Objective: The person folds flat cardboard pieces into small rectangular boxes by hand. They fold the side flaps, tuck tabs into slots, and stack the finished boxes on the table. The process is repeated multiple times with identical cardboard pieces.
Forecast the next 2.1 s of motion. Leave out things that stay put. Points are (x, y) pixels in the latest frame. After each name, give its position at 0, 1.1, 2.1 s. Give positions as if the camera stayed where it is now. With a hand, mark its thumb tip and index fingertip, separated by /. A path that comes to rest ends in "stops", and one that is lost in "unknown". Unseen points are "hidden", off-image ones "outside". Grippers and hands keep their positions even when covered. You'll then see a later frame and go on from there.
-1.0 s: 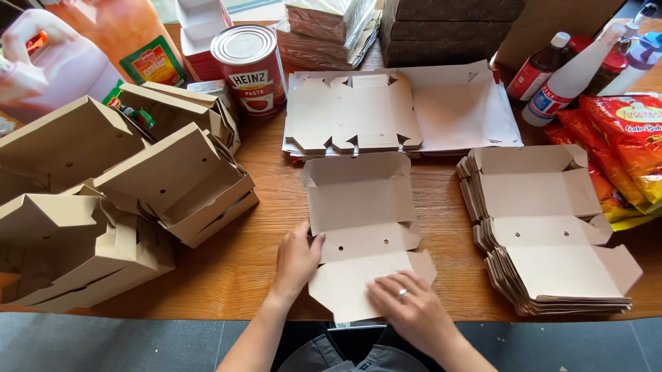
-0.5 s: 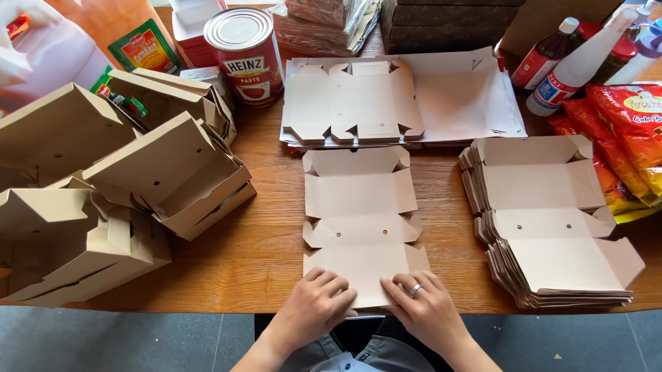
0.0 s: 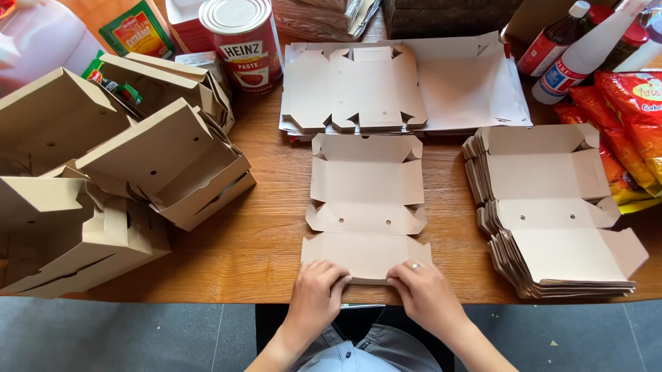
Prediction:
left hand: (347, 277)/(347, 279) (359, 310)/(362, 274) (342, 296)/(336, 270)
right hand: (391, 279)/(392, 281) (374, 294)/(365, 277) (398, 289)/(400, 277)

